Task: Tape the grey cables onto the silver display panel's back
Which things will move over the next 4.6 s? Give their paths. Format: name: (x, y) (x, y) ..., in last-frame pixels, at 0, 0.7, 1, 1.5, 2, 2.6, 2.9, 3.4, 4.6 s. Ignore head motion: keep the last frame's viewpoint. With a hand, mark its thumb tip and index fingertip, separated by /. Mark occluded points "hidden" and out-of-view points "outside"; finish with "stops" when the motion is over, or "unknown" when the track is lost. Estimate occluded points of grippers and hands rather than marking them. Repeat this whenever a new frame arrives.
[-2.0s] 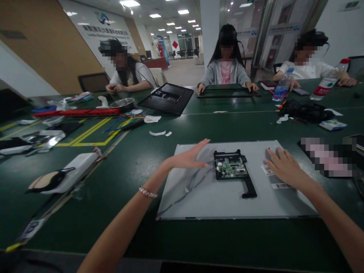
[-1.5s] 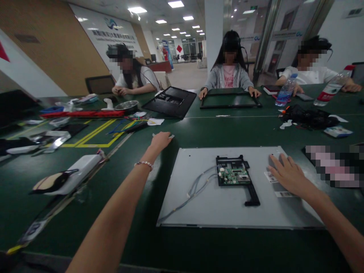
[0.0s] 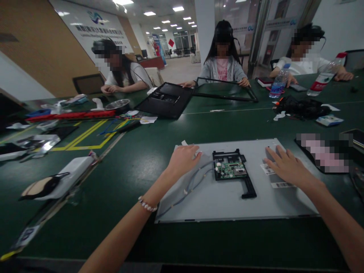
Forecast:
short white tape piece: (199, 153) (198, 154) (198, 154) (198, 154) (197, 154) (241, 143) (246, 141) (247, 141) (233, 150)
left hand: (202, 153)/(200, 151) (220, 182)/(222, 151) (213, 171)/(213, 151) (205, 169)/(207, 173) (199, 166)/(202, 171) (198, 158)/(200, 149) (203, 153)/(200, 151) (212, 146)/(213, 148) (212, 136)/(214, 134)
right hand: (267, 161)/(268, 149) (267, 161)/(267, 149) (266, 161)/(268, 149) (218, 157)/(212, 151) (207, 154)/(206, 157) (234, 144)/(230, 146) (249, 139)/(244, 143) (251, 138)/(246, 142) (243, 153)/(235, 149)

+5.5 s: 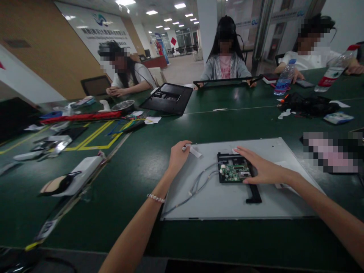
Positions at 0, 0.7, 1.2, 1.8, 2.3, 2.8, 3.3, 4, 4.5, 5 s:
long white tape strip: (193, 151) (196, 154) (199, 156) (203, 165) (204, 169) (205, 171) (204, 171) (203, 172) stops
left hand: (189, 147)/(192, 143) (192, 147)/(194, 145) (193, 147)/(195, 145) (202, 160)/(204, 158) (202, 161)/(205, 160) (203, 164)/(205, 161) (203, 164)/(205, 161) (202, 166)/(204, 163) (203, 170)/(204, 166) (202, 169)/(205, 165)
right hand: (246, 182)/(236, 150) (245, 178)/(233, 150) (243, 179)/(231, 155) (243, 178)/(233, 153) (239, 160)/(229, 151) (238, 161)/(230, 150) (238, 160)/(230, 154) (241, 157)/(234, 146) (222, 195)/(211, 182) (217, 200)/(205, 189)

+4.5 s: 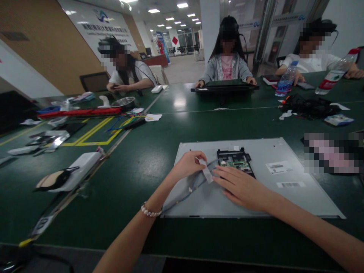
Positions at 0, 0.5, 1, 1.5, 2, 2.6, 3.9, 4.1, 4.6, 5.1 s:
silver display panel: (239, 179) (239, 179) (239, 179) (239, 179) (239, 179) (239, 179) (205, 177) (199, 177) (177, 171) (169, 169)
circuit board in black bracket: (235, 165) (235, 165) (235, 165) (235, 165) (235, 165) (235, 165) (206, 163) (199, 163) (173, 160) (164, 158)
long white tape strip: (206, 172) (206, 170) (208, 172) (209, 173) (211, 173) (126, 169) stops
left hand: (204, 167)/(206, 163) (204, 167)/(207, 163) (203, 165)/(206, 161) (202, 165)/(207, 167) (210, 176)/(212, 164) (207, 157)/(206, 150) (204, 155)/(203, 145) (205, 156)/(204, 147) (199, 158)/(197, 149) (190, 154)/(192, 151)
right hand: (224, 193)/(213, 179) (219, 198)/(207, 186) (218, 198)/(208, 188) (217, 198)/(208, 188) (218, 203)/(209, 195) (287, 174)/(283, 158) (240, 194)/(235, 171) (230, 193)/(227, 172) (199, 187)/(200, 167) (185, 184)/(186, 165)

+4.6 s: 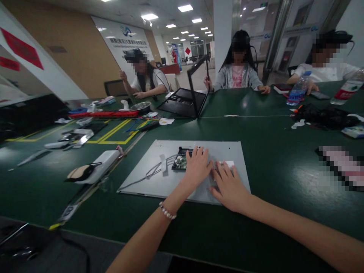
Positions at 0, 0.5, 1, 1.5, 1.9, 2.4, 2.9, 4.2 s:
silver display panel: (191, 171) (183, 169) stops
circuit board in black bracket: (187, 161) (178, 158) (177, 157) (177, 157) (174, 157) (173, 153) (171, 148) (169, 147)
left hand: (211, 160)/(209, 152) (202, 156)/(204, 153) (201, 156)/(202, 155) (201, 156)/(202, 155) (196, 155)/(195, 146) (186, 148)/(175, 147) (182, 143)/(172, 143) (175, 132)/(177, 132)
right hand: (210, 188)/(211, 169) (197, 185)/(198, 166) (196, 184)/(198, 165) (196, 183)/(198, 165) (193, 182)/(195, 164) stops

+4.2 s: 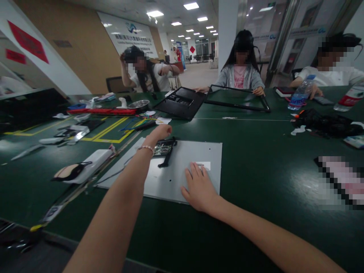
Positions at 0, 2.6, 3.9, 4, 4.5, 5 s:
silver display panel: (169, 170) (169, 170) (192, 183) (196, 184) (218, 189) (232, 191)
left hand: (169, 134)/(172, 133) (135, 153)/(131, 152) (150, 155)/(143, 163) (153, 155)/(146, 164) (166, 159)/(158, 169) (176, 162)/(168, 171)
right hand: (181, 188)/(186, 170) (181, 194)/(186, 175) (271, 162)/(258, 159) (275, 163)/(264, 158) (283, 163)/(278, 155) (284, 167)/(285, 155)

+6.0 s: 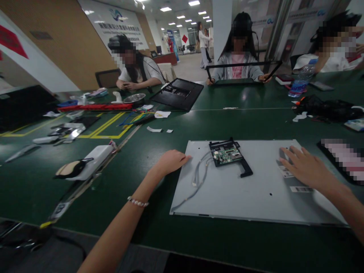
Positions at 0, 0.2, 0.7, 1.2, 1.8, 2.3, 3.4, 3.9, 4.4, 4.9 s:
circuit board in black bracket: (226, 155) (226, 155) (226, 155) (226, 155) (244, 162) (253, 168) stops
left hand: (190, 157)/(183, 163) (192, 158)/(184, 164) (193, 158)/(186, 165) (218, 166)/(214, 140) (234, 178)/(234, 146) (239, 184)/(241, 151) (174, 135)/(173, 134) (167, 135)/(168, 135) (169, 133)/(168, 133) (169, 133)/(169, 136)
right hand: (283, 162)/(281, 151) (283, 162)/(283, 150) (268, 166)/(265, 152) (267, 168)/(262, 154) (270, 163)/(265, 148) (262, 174)/(259, 148) (262, 176)/(260, 149) (261, 176)/(258, 150) (260, 176)/(255, 153) (260, 176)/(253, 157)

